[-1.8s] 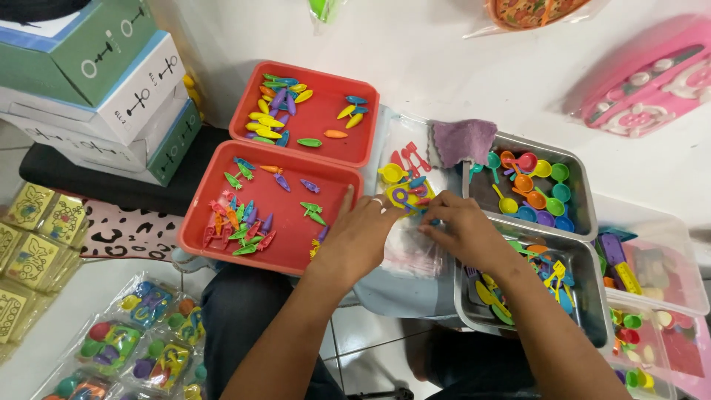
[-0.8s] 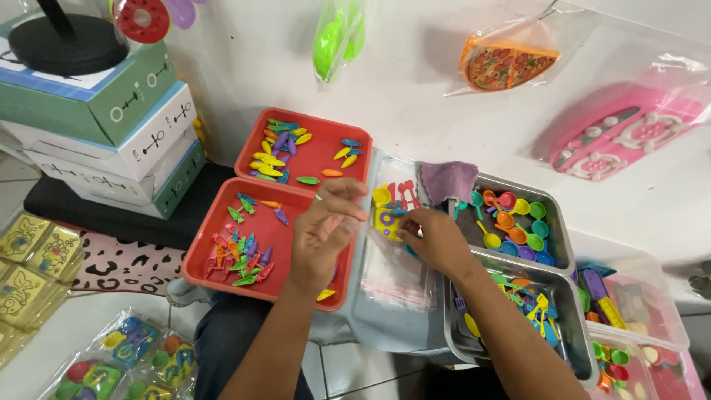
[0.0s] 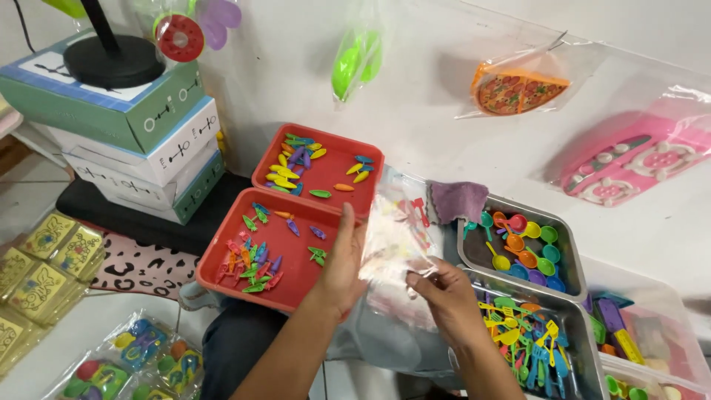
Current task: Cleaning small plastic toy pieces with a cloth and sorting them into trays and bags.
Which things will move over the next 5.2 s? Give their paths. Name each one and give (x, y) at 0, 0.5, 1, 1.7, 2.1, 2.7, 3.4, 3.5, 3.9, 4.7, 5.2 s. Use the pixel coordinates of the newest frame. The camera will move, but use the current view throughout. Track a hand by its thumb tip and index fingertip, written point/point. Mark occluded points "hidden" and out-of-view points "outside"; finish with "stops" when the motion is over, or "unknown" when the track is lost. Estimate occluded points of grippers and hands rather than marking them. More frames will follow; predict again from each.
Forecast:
yellow toy stove with purple burners: (402, 238) (402, 238) (402, 238) (402, 238) (402, 238) (387, 235) (490, 210) (502, 215) (515, 251) (505, 244) (499, 250)
clear plastic zip bag: (394, 239) (404, 264) (416, 278) (413, 271) (391, 238) (389, 233) (400, 259) (403, 263) (429, 287) (428, 294) (421, 304)
left hand: (343, 211)/(394, 210) (395, 267)/(401, 260) (408, 259)/(414, 248) (404, 259)/(410, 249) (378, 228)/(380, 218) (380, 230)/(385, 222) (397, 244)/(402, 242) (402, 252)/(407, 247) (428, 275)/(431, 269) (436, 282)/(440, 276) (434, 283)/(439, 277)
right hand: (407, 284)/(404, 263) (423, 282)/(417, 268) (429, 285)/(468, 239) (435, 279)/(469, 235) (410, 270)/(422, 227) (388, 240)/(394, 213) (503, 204)/(492, 196) (506, 220)/(499, 208) (487, 274)/(496, 251) (469, 266)/(479, 240) (470, 268)/(476, 245)

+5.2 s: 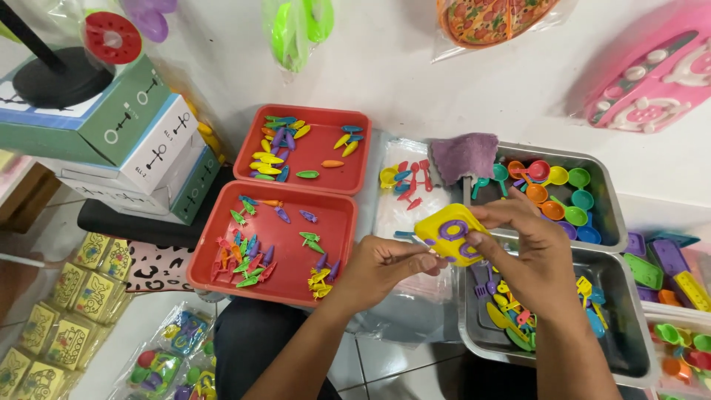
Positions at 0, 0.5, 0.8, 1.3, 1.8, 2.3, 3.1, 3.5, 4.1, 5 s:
yellow toy stove with purple burners: (453, 234) (455, 230) (455, 231) (444, 237) (431, 252) (434, 258) (430, 264) (421, 277) (436, 253) (445, 268)
clear plastic zip bag: (418, 283) (416, 285) (416, 283) (413, 285) (410, 289) (410, 288) (419, 289) (417, 288) (448, 246) (459, 245)
left hand: (428, 259)/(437, 250) (427, 254)/(434, 245) (423, 249)/(432, 243) (424, 253)/(430, 249) (422, 264)/(429, 256) (422, 259)/(433, 252) (422, 252)/(433, 239) (420, 248)/(433, 239) (420, 273)/(427, 248) (433, 284)/(439, 272)
right hand: (469, 236)/(472, 209) (469, 231)/(474, 201) (469, 230)/(474, 201) (460, 234)/(459, 208) (447, 257)/(446, 235) (438, 271)/(437, 239) (440, 265)/(436, 243) (434, 275)/(430, 247) (469, 247)/(466, 232) (451, 253)/(465, 208)

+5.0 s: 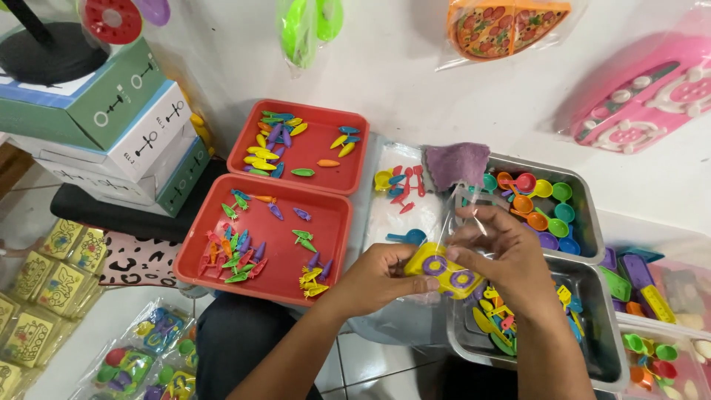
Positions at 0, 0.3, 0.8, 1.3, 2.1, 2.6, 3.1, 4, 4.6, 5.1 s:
yellow toy stove with purple burners: (444, 271) (443, 273) (421, 232) (424, 217) (424, 225) (428, 257) (417, 275) (433, 267) (425, 262) (420, 258)
clear plastic zip bag: (455, 250) (454, 250) (417, 206) (411, 190) (420, 216) (432, 234) (435, 248) (450, 226) (447, 218) (446, 220)
left hand: (429, 287)/(434, 275) (430, 285)/(434, 276) (412, 250)/(410, 231) (398, 231)/(403, 215) (401, 255)/(406, 229) (401, 247)/(410, 234) (398, 255)/(404, 237) (421, 282)/(422, 274) (415, 268)/(416, 263) (411, 252)/(421, 238)
right hand: (448, 257)/(462, 214) (442, 259)/(456, 212) (444, 268)/(441, 234) (452, 247)/(458, 209) (453, 260)/(449, 218) (445, 262)/(445, 243) (443, 276)/(440, 252) (455, 249)/(458, 233) stops

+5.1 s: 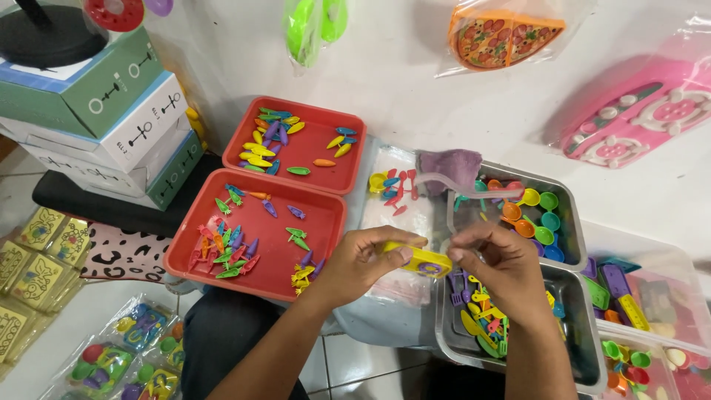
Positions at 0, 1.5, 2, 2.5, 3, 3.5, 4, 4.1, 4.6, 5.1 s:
yellow toy stove with purple burners: (418, 260) (397, 267) (387, 255) (417, 247) (412, 250) (415, 258) (410, 255) (410, 254) (410, 267) (381, 329)
clear plastic zip bag: (444, 224) (415, 216) (411, 208) (469, 166) (469, 172) (470, 179) (483, 157) (475, 154) (446, 179) (399, 263)
left hand: (410, 254)/(419, 241) (388, 228)/(401, 220) (381, 223)/(394, 214) (405, 269)/(408, 244) (408, 266)/(407, 254) (407, 276)/(408, 260) (408, 270)/(410, 251) (405, 261)/(412, 239) (400, 247)/(411, 243) (395, 254)/(406, 249)
right hand: (452, 255)/(455, 242) (415, 276)/(415, 241) (414, 277)/(416, 234) (451, 251)/(455, 232) (457, 247)/(456, 241) (455, 252)/(454, 244) (467, 244)/(468, 224) (452, 257)/(452, 224) (435, 269)/(433, 244) (417, 319)/(404, 294)

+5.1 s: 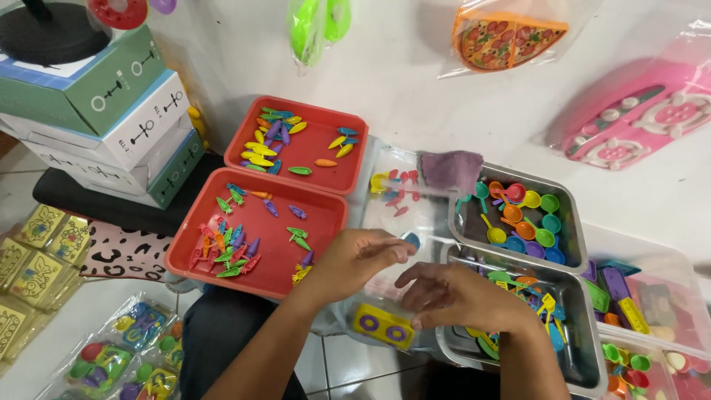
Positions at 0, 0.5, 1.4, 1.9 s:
clear plastic zip bag: (402, 261) (404, 278) (396, 264) (394, 265)
left hand: (398, 252)/(409, 247) (403, 259)/(413, 246) (382, 238)/(394, 229) (381, 238)/(392, 230)
right hand: (419, 318)/(406, 292) (436, 272)/(427, 254) (406, 209)/(400, 201) (402, 209)/(410, 183)

